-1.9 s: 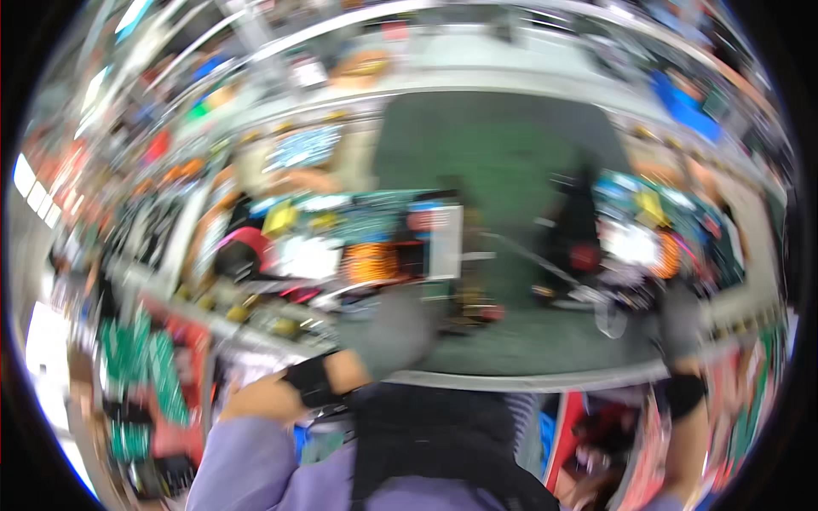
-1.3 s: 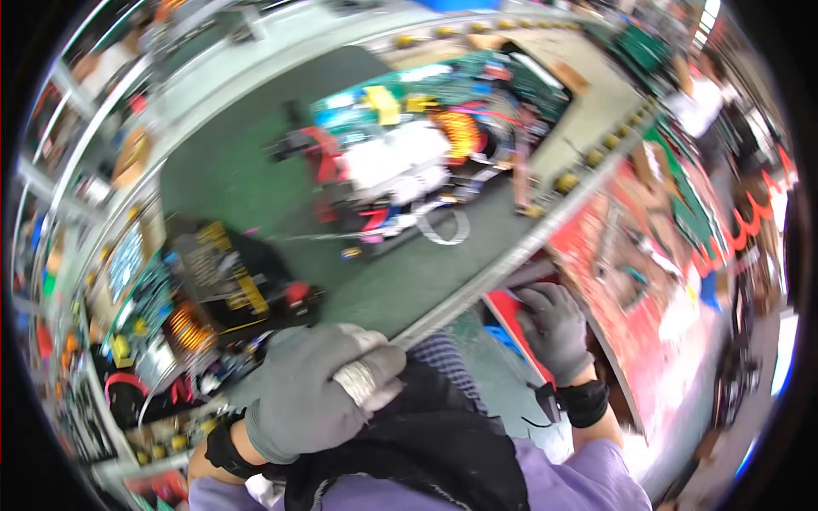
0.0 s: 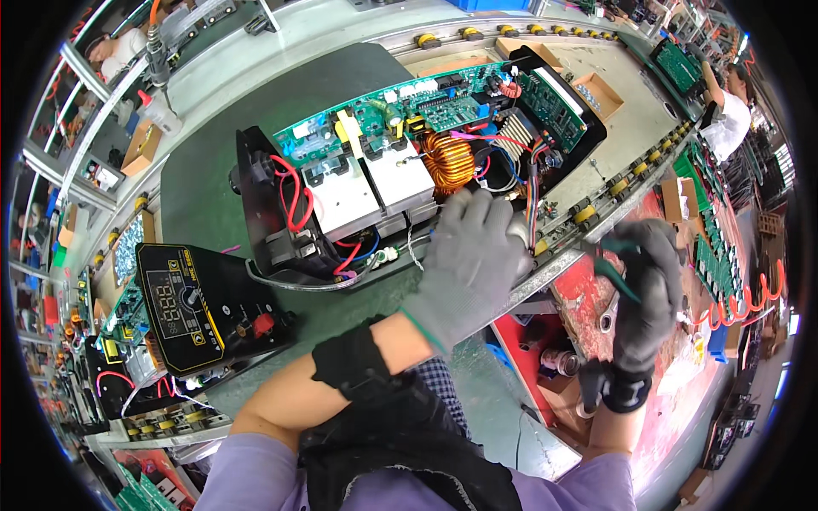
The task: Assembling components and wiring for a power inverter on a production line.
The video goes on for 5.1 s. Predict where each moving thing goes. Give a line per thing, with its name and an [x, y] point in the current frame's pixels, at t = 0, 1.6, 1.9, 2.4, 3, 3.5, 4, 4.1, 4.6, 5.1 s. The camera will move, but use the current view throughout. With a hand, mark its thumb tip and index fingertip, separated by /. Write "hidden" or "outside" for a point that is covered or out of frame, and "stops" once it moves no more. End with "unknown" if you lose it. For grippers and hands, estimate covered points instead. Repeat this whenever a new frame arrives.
open inverter assembly: [409, 172] [403, 178] [409, 178] [414, 176] [415, 173] [413, 164] [417, 165] [419, 163] [430, 165] [409, 162]
green-handled pliers: [611, 262] hidden [526, 214] [530, 220] [534, 221] hidden hidden hidden [655, 363] [655, 363]
left hand: [523, 265]/[511, 238] [491, 230]/[487, 206] [495, 236]/[492, 212] [499, 227]/[488, 221] [498, 224]/[487, 216] [497, 218]/[486, 212] [518, 196]/[509, 199] [519, 194]/[511, 198] [498, 278]/[505, 240] unknown
right hand: [645, 282]/[623, 240] [546, 186]/[505, 154] [556, 250]/[536, 231] [556, 258]/[540, 234] [557, 242]/[541, 212] [549, 178]/[515, 160] [640, 352]/[644, 324] [640, 355]/[647, 331] [538, 215]/[571, 182] [536, 136]/[518, 143]

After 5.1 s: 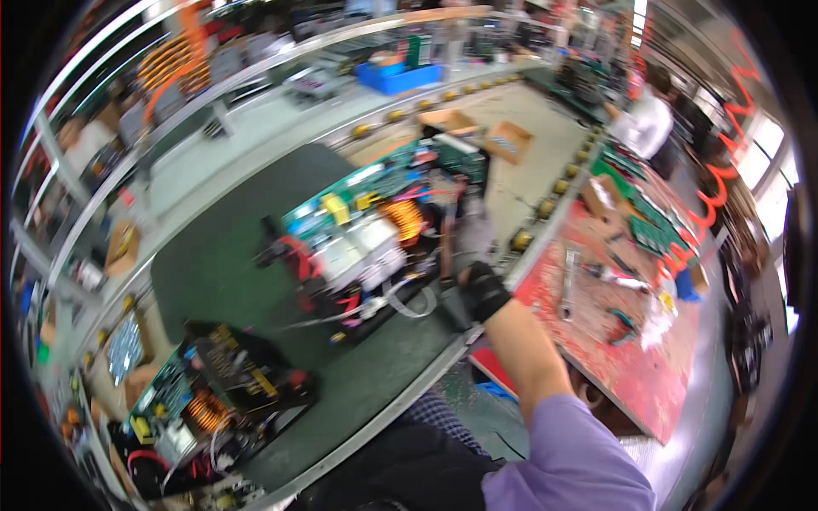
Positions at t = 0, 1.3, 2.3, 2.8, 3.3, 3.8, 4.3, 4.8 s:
open inverter assembly: [377, 236] [534, 120] stops
dark green conveyor pallet: [288, 319] [334, 268] hidden hidden hidden hidden hidden [461, 133]
light grey conveyor pallet: hidden hidden hidden [106, 474] [137, 459] [188, 432] [249, 371] [249, 371]
black L-shaped chassis with fan: hidden hidden hidden hidden hidden hidden [253, 389] [191, 395]
black L-shaped chassis with fan: hidden hidden hidden hidden hidden hidden [188, 432] [157, 457]
right hand: [466, 194]/[454, 204] [475, 279]/[472, 259] [354, 395]/[352, 381] [362, 395]/[354, 383] [357, 397]/[349, 387] [305, 447]/[287, 424] [337, 410]/[319, 373] [440, 239]/[429, 247]

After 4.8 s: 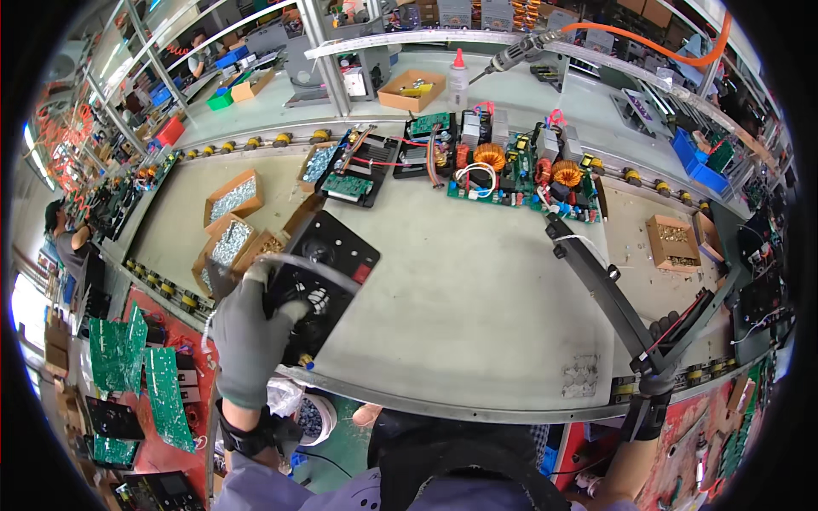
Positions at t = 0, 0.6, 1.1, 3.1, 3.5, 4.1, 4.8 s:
black L-shaped chassis with fan: [626, 313] [659, 308] [673, 323] [600, 318] [584, 314] [560, 243] [565, 294]
black L-shaped chassis with fan: [313, 281] [304, 264] stops
green circuit board with heatsinks and coil: [565, 175] [565, 175] [565, 175] [565, 175] [565, 175] [573, 174] [582, 193]
left hand: [299, 309]/[266, 271] [398, 255]/[392, 205] [531, 273]/[540, 239] [564, 199]/[569, 217] [607, 211]/[609, 225] [545, 304]/[545, 254] [499, 342]/[498, 313]
right hand: [680, 322]/[668, 320] [692, 376]/[688, 379] [703, 405]/[708, 395] [640, 305]/[641, 289] [619, 300]/[626, 275] [617, 181]/[617, 188] [612, 232]/[612, 227]

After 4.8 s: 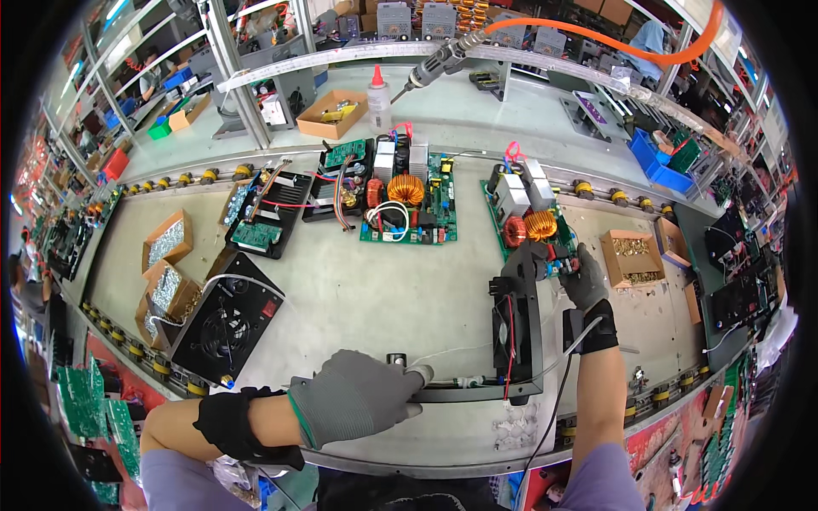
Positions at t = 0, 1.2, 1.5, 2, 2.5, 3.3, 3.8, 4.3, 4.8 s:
black L-shaped chassis with fan: [492, 358] [462, 245] stops
green circuit board with heatsinks and coil: [530, 220] [614, 419] [508, 434] [416, 400] [422, 403] [465, 389] [476, 412] [442, 433] [393, 436]
left hand: [417, 409]/[418, 376] [533, 376]/[526, 344] [434, 387]/[441, 382] [372, 389]/[376, 369] [382, 389]/[383, 385] [377, 351]/[374, 338] [476, 398]/[480, 369] [466, 392]/[474, 358] [356, 391]/[350, 386]
right hand: [566, 259]/[567, 251] [701, 426]/[694, 415] [637, 382]/[629, 379] [530, 325]/[539, 319] [546, 336]/[552, 313] [570, 315]/[554, 299] [575, 325]/[563, 300] [662, 307]/[644, 283] [393, 407]/[404, 395]

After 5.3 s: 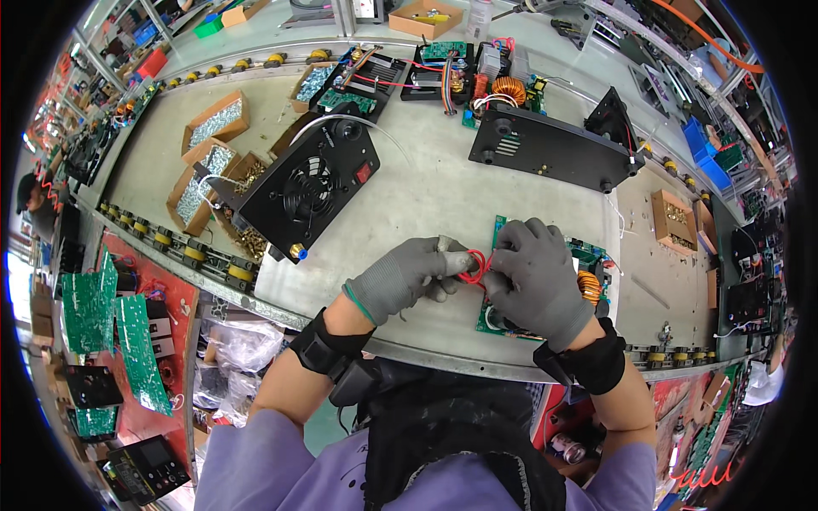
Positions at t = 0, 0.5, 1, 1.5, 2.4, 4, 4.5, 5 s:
light grey conveyor pallet: [441, 211] [441, 211] [441, 211] [441, 211] [441, 211] [439, 230] [444, 223] [601, 216]
black L-shaped chassis with fan: [304, 187] [304, 187] [304, 187] [304, 187] [304, 187] [309, 197] [398, 237] [405, 241]
green circuit board with heatsinks and coil: [542, 281] [543, 281] [549, 282] [537, 267] [590, 242] [698, 264] stops
left hand: [467, 260]/[467, 266] [452, 241]/[452, 227] [392, 207]/[407, 195] [473, 276]/[478, 255] [452, 257]/[447, 230] [273, 248]/[265, 201] [222, 203]/[225, 191] [279, 250]/[280, 251]
right hand: [493, 277]/[501, 274] [483, 277]/[490, 271] [573, 221]/[569, 213] [533, 295]/[541, 278] [580, 317]/[597, 274] [561, 333]/[577, 305] [491, 351]/[495, 314] [500, 323]/[515, 279]

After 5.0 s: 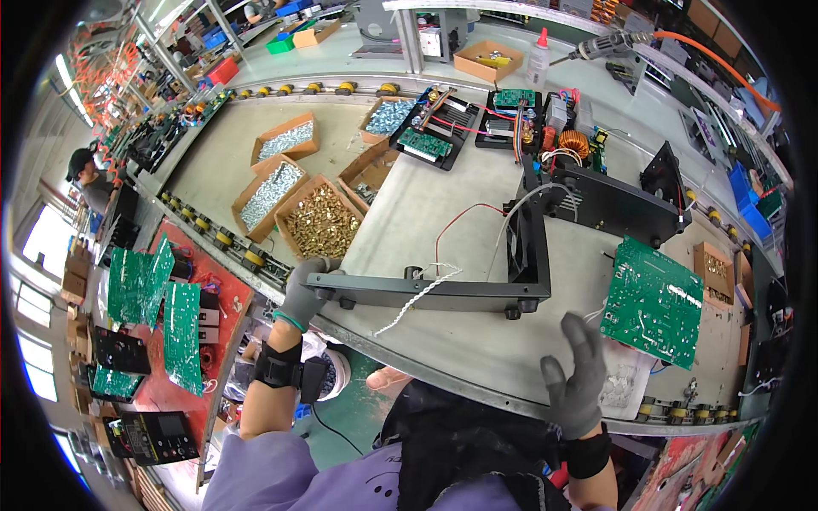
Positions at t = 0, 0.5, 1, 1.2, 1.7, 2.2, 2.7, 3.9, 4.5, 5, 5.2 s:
black L-shaped chassis with fan: [460, 278] [572, 344] [591, 377] [596, 377] [594, 370] [582, 303] [609, 262] [610, 257] [596, 267] stops
green circuit board with heatsinks and coil: [574, 143] [574, 143] [574, 143] [574, 143] [574, 143] [574, 143] [574, 143] [756, 179] [625, 379] [615, 375] [615, 374]
left hand: [341, 270]/[341, 272] [474, 299]/[479, 270] [633, 332]/[629, 329] [601, 220]/[589, 225] [643, 247]/[643, 244] [699, 210]/[699, 188] [547, 294]/[600, 265] [570, 281]/[600, 260] [584, 377]/[594, 360] [577, 359]/[583, 349] [576, 351]/[578, 342]
right hand: [536, 365]/[555, 325] [596, 363]/[625, 337] [616, 394]/[638, 375] [615, 399]/[636, 390] [617, 408]/[631, 388] [620, 325]/[635, 293] [689, 205]/[694, 188] [762, 232]/[777, 166] [630, 381]/[632, 343] [600, 364]/[605, 354] [599, 365]/[607, 358]

